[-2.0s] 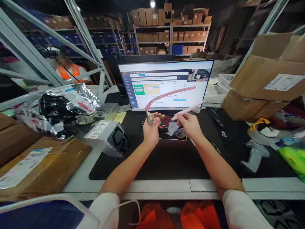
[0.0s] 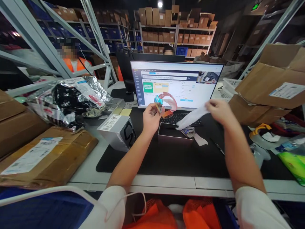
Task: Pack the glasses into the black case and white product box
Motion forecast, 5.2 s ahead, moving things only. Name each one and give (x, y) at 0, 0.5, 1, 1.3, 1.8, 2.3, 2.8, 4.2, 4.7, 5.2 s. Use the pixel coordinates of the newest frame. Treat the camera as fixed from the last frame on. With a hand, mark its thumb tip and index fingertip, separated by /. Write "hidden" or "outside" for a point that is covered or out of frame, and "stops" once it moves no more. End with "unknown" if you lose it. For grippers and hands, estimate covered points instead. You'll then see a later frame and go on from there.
pink-framed sports glasses: (164, 105) (174, 112) (174, 112) (171, 111) (175, 117) (176, 115) (183, 123) (191, 122) (186, 124) hidden
translucent white protective sleeve: (193, 116) (216, 147) (178, 137) (185, 137) (185, 136) (187, 127) (186, 120) (190, 127) (185, 127) (183, 131)
left hand: (165, 107)/(160, 106) (173, 113)/(170, 111) (173, 116)/(172, 114) (168, 115)/(163, 111) (172, 119)/(169, 114) (178, 117)/(174, 110) (181, 126)/(180, 126) (178, 127)/(178, 130) stops
right hand: (209, 102)/(208, 108) (204, 124)/(210, 129) (180, 126)/(189, 131) (183, 125)/(188, 128) (183, 124)/(187, 132) (189, 117)/(189, 124) (176, 128)/(175, 131) (193, 117)/(196, 125) (187, 118)/(188, 125) (188, 118)/(192, 126)

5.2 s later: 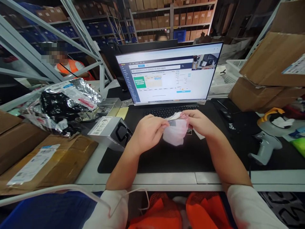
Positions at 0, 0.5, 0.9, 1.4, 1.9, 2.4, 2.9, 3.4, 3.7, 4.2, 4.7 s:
translucent white protective sleeve: (175, 130) (165, 124) (172, 132) (213, 106) (208, 120) (177, 135) (188, 139) (191, 120) (192, 120) (179, 119) (174, 119)
grey pouch with blue drawstring: hidden (185, 127) (188, 125) (190, 124) (176, 112) (166, 125) (167, 131) (175, 142) (174, 139) (169, 131) (162, 130)
left hand: (165, 125)/(168, 127) (148, 116)/(151, 115) (167, 118)/(171, 112) (188, 125)/(188, 122) (164, 101)/(172, 102) (163, 120)/(168, 110) (161, 121)/(169, 122) (176, 138)/(183, 122) (172, 135)/(179, 120) (165, 127)/(172, 111) (159, 122)/(167, 113)
right hand: (179, 114)/(185, 123) (199, 110)/(181, 107) (173, 123)/(168, 126) (223, 91)/(212, 98) (213, 99)/(204, 107) (174, 133)/(165, 136) (180, 129)/(180, 135) (235, 97)/(215, 110) (233, 117)/(211, 123) (187, 114)/(179, 111) (180, 114)/(172, 116)

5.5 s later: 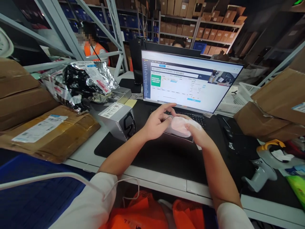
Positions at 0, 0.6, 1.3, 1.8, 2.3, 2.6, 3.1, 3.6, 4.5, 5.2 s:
translucent white protective sleeve: (182, 126) (181, 122) (189, 123) (185, 122) (181, 127) (177, 124) (174, 120) hidden hidden hidden
grey pouch with blue drawstring: (169, 126) (169, 129) (175, 118) (176, 117) (175, 128) (173, 126) (174, 124) (176, 123) (154, 140) (157, 144)
left hand: (171, 119)/(176, 105) (169, 117)/(175, 107) (173, 122)/(174, 115) (170, 120)/(168, 124) (178, 121)/(170, 125) (178, 125)/(173, 119) (173, 117)/(176, 117) (163, 116)/(167, 113) (178, 119)/(166, 121) (181, 129)/(181, 128)
right hand: (184, 123)/(176, 118) (186, 118)/(185, 125) (194, 116)/(190, 124) (189, 117)/(187, 122) (178, 124)/(181, 126) (176, 131)/(176, 125) (180, 124)/(181, 129) (191, 122)/(186, 113) (184, 133)/(177, 120) (181, 144)/(169, 122)

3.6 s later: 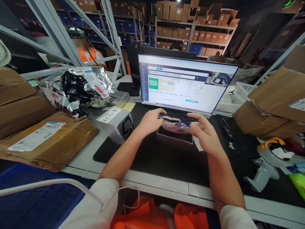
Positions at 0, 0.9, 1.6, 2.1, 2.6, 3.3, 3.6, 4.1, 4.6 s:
grey pouch with blue drawstring: (175, 125) (153, 144) (156, 147) (157, 148) (157, 148) (166, 151) (192, 138) (215, 135) (216, 134)
black glasses case: (175, 135) (175, 135) (175, 135) (175, 135) (175, 135) (175, 135) (174, 130) (184, 132) (173, 125)
left hand: (162, 119)/(166, 116) (176, 121)/(165, 124) (180, 131)/(180, 130) (178, 132)/(179, 131) (180, 131)/(180, 128) (182, 130)/(179, 132) (174, 136)/(171, 129) (176, 133)/(171, 130) (167, 122)/(161, 120)
right hand: (190, 124)/(185, 115) (183, 135)/(176, 122) (180, 147)/(168, 124) (178, 147)/(167, 125) (178, 143)/(169, 124) (163, 135)/(161, 132) (207, 107)/(205, 122) (249, 103)/(231, 109) (247, 103)/(233, 110)

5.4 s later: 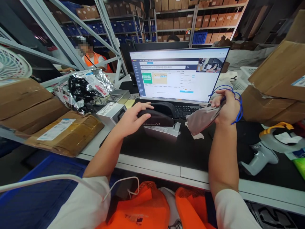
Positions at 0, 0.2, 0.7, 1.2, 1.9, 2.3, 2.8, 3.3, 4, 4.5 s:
grey pouch with blue drawstring: (202, 120) (200, 119) (172, 131) (159, 148) (160, 147) (160, 148) (160, 144) (159, 143) (150, 143) (162, 148)
black glasses case: (157, 115) (153, 129) (157, 151) (162, 157) (158, 156) (159, 157) (158, 152) (157, 149) (149, 149) (161, 154)
left hand: (149, 115)/(148, 114) (143, 137)/(139, 140) (148, 153)/(151, 147) (154, 154)/(154, 140) (148, 146)/(153, 143) (148, 147)/(153, 144) (151, 141)/(152, 142) (155, 138)/(158, 131) (156, 134)/(160, 130) (155, 140)/(163, 142)
right hand: (226, 88)/(217, 93) (226, 87)/(216, 94) (200, 98)/(195, 107) (171, 150)/(170, 143) (176, 152)/(172, 145) (175, 154)/(170, 152) (170, 148)/(165, 145) (171, 145)/(164, 142) (155, 147)/(152, 147) (179, 155)/(175, 152)

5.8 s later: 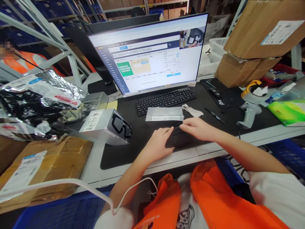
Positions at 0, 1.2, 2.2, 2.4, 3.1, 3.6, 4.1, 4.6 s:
black glasses case: (179, 136) (176, 121) (164, 107) (163, 109) (163, 114) (165, 125) stops
left hand: (173, 148)/(175, 130) (145, 117)/(151, 125) (151, 103)/(150, 103) (148, 101)/(151, 105) (155, 108)/(157, 109) (152, 112)/(153, 113) (148, 111)/(148, 107) (151, 111)/(148, 106)
right hand: (177, 127)/(185, 135) (192, 118)/(195, 120) (175, 100)/(175, 94) (173, 104)/(176, 96) (172, 107)/(169, 104) (171, 121)/(165, 115) (163, 104)/(160, 103) (156, 108)/(155, 105)

